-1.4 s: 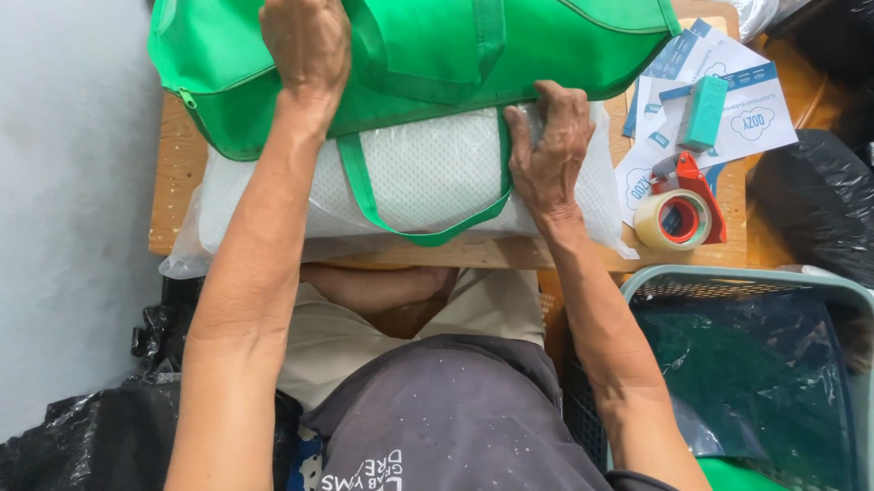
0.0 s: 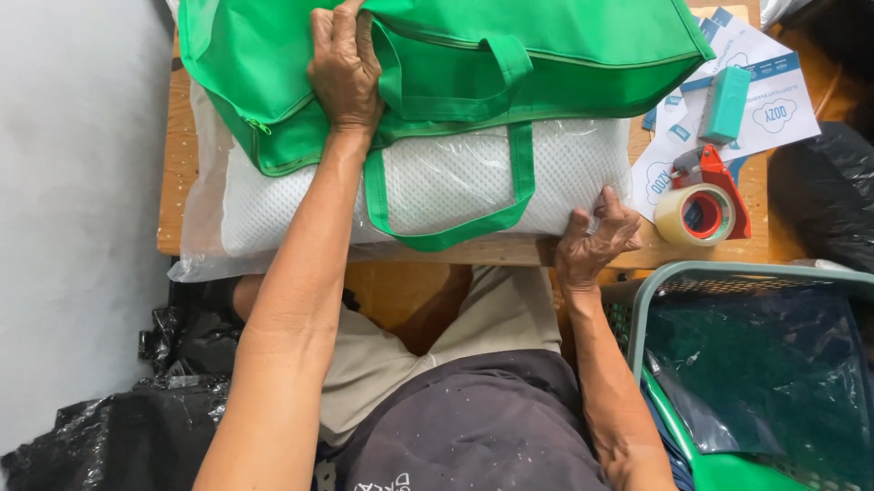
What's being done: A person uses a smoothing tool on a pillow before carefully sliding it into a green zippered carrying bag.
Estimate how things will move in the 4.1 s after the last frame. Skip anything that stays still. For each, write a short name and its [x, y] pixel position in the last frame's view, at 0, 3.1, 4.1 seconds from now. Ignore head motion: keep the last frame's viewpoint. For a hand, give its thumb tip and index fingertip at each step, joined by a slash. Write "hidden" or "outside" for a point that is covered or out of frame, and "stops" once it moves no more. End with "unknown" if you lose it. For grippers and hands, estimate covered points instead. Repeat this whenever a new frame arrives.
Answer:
green zippered carrying bag: [437, 65] outside outside
white pillow in clear plastic wrap: [417, 177] [425, 134] [425, 134]
left hand: [367, 13]/outside outside outside
right hand: [585, 214]/[610, 189] outside outside

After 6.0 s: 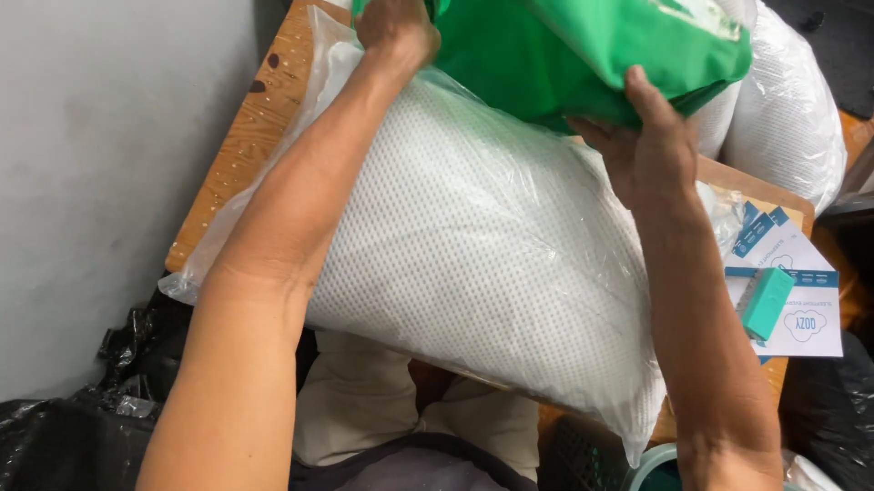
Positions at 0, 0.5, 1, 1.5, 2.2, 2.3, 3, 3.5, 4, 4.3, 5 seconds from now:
green zippered carrying bag: [560, 52] [556, 39] [560, 52] [555, 37] [529, 39] [533, 47] [590, 87] [583, 89] [551, 77] [580, 86] [580, 86]
white pillow in clear plastic wrap: [457, 239] [457, 239] [458, 233] [483, 227] [480, 235] [476, 239] [463, 226] [454, 214] [441, 208] [446, 212] [447, 204]
right hand: [648, 68]/[624, 54] [667, 51]/[665, 69] [497, 130]/[527, 137] [569, 115]/[605, 143] [668, 138]/[683, 130] [704, 152]/[713, 132] [734, 219]/[722, 206] [724, 232]/[711, 209] [685, 238]/[681, 235] [689, 242]/[695, 228] [682, 229]/[696, 217]

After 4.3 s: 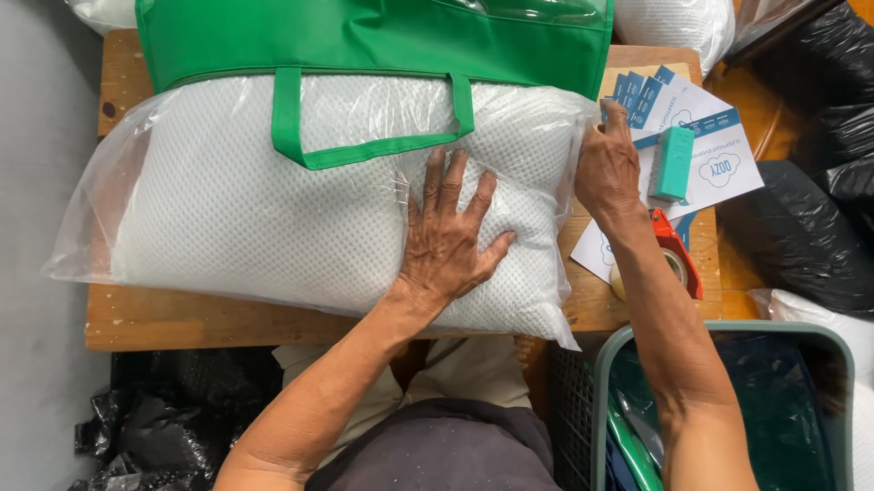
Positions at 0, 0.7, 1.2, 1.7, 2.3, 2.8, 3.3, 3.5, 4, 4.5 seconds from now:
green zippered carrying bag: [376, 34] [376, 34] [387, 34] [403, 50] [376, 55] [363, 59] [392, 77] [381, 81] [375, 77] [365, 67]
white pillow in clear plastic wrap: [348, 198] [349, 190] [348, 188] [344, 190] [351, 194] [345, 194] [343, 192] [341, 197] [354, 201] [374, 193]
left hand: [511, 235]/[492, 174] [526, 251]/[536, 145] [527, 247]/[552, 126] [535, 237]/[531, 136] [516, 232]/[513, 147] [512, 230]/[508, 147] [506, 214]/[512, 172] [500, 282]/[510, 207] [183, 159]/[123, 88] [130, 186]/[155, 170]
right hand: [577, 139]/[581, 123] [568, 129]/[578, 113] [584, 119]/[593, 98] [588, 152]/[580, 155] [567, 165]/[573, 159] [549, 165]/[547, 138] [556, 235]/[547, 233] [533, 217]/[546, 223] [549, 207]/[552, 220] [442, 214]/[448, 153]

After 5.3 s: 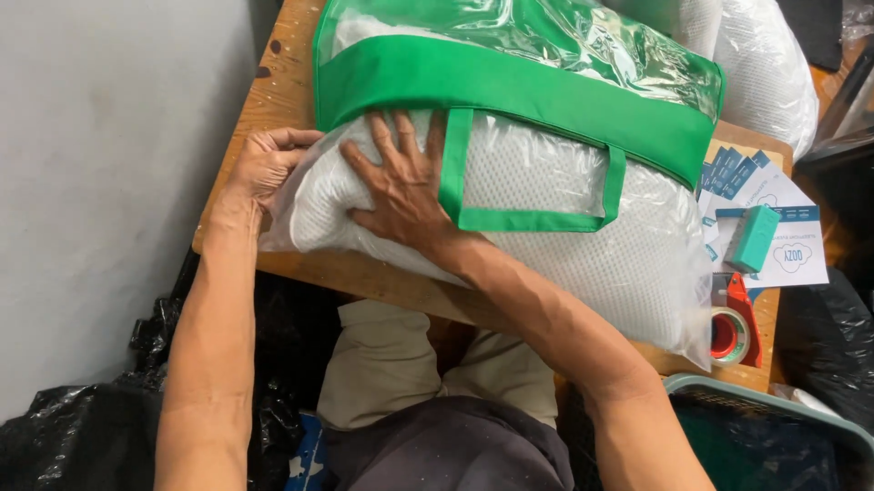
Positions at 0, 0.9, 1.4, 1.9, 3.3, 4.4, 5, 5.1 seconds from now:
green zippered carrying bag: [516, 68] [540, 79] [543, 97] [551, 89] [584, 105] [525, 89] [515, 88] [509, 88]
white pillow in clear plastic wrap: [503, 184] [527, 183] [513, 188] [527, 189] [521, 174] [512, 175] [497, 164] [492, 159]
left hand: [325, 159]/[322, 139] [625, 148]/[623, 147] [616, 193]/[625, 193] [654, 330]/[704, 263] [609, 332]/[680, 269] [326, 129]/[322, 119] [301, 147]/[310, 126] [300, 157]/[311, 130]
right hand: [357, 217]/[345, 150] [578, 272]/[660, 203] [579, 227]/[618, 186] [706, 210]/[716, 187] [687, 252]/[685, 238] [366, 181]/[351, 154] [549, 251]/[576, 218] [696, 213]/[716, 190]

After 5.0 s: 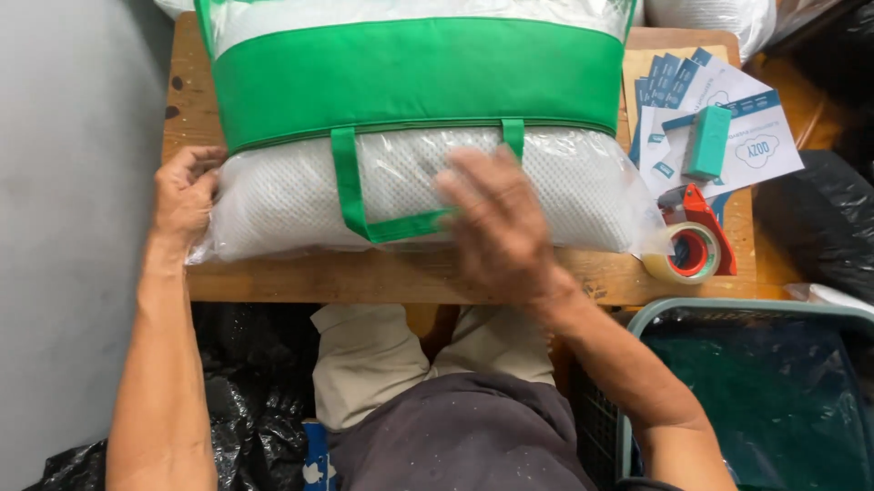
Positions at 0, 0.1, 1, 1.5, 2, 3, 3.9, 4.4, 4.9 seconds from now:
green zippered carrying bag: [421, 57] [414, 59] [423, 66] [422, 75] [415, 64] [419, 52] [424, 60] stops
white pillow in clear plastic wrap: [423, 139] [416, 135] [427, 146] [428, 153] [416, 141] [420, 130] [429, 129] [432, 132] [418, 105]
left hand: [220, 175]/[222, 152] [221, 185]/[224, 157] [238, 174]/[226, 177] [239, 195]/[232, 162] [249, 180]/[238, 178] [260, 180]/[231, 172] [313, 158]/[311, 96] [488, 214]/[492, 191] [516, 287]/[530, 266]
right hand: [445, 217]/[446, 179] [591, 138]/[597, 110] [609, 147]/[625, 144] [652, 174]/[635, 140] [594, 159]/[605, 144] [572, 183]/[604, 134] [589, 163]/[642, 151] [444, 238]/[461, 200] [387, 182]/[405, 145]

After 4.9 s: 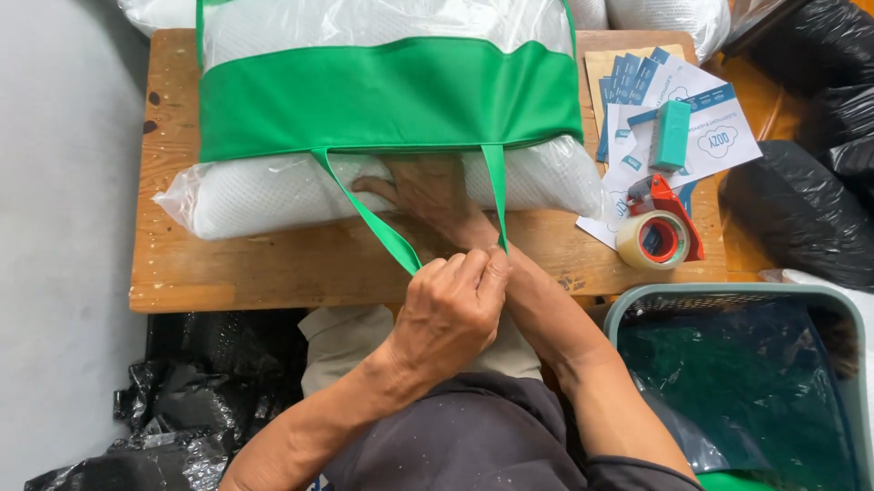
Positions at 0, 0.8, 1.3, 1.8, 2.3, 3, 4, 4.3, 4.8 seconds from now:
green zippered carrying bag: [389, 71] [385, 93] [388, 72] [387, 71] [390, 56] [403, 51] [399, 82] [400, 86] [395, 110]
white pillow in clear plastic wrap: [389, 112] [391, 124] [390, 114] [388, 116] [389, 128] [400, 115] [399, 126] [399, 126] [397, 148]
left hand: [485, 276]/[497, 254] [529, 307]/[530, 301] [262, 167]/[196, 129] [138, 161]/[201, 123] [154, 206]/[174, 148] [240, 132]/[207, 123] [369, 231]/[359, 222] [368, 281]/[372, 276] [373, 310]/[387, 297]
right hand: [363, 186]/[378, 150] [338, 193]/[368, 121] [385, 214]/[388, 160] [569, 176]/[580, 118] [643, 161]/[633, 135] [582, 135]/[599, 122] [539, 191]/[605, 185] [475, 221]/[507, 202] [387, 240]/[372, 226]

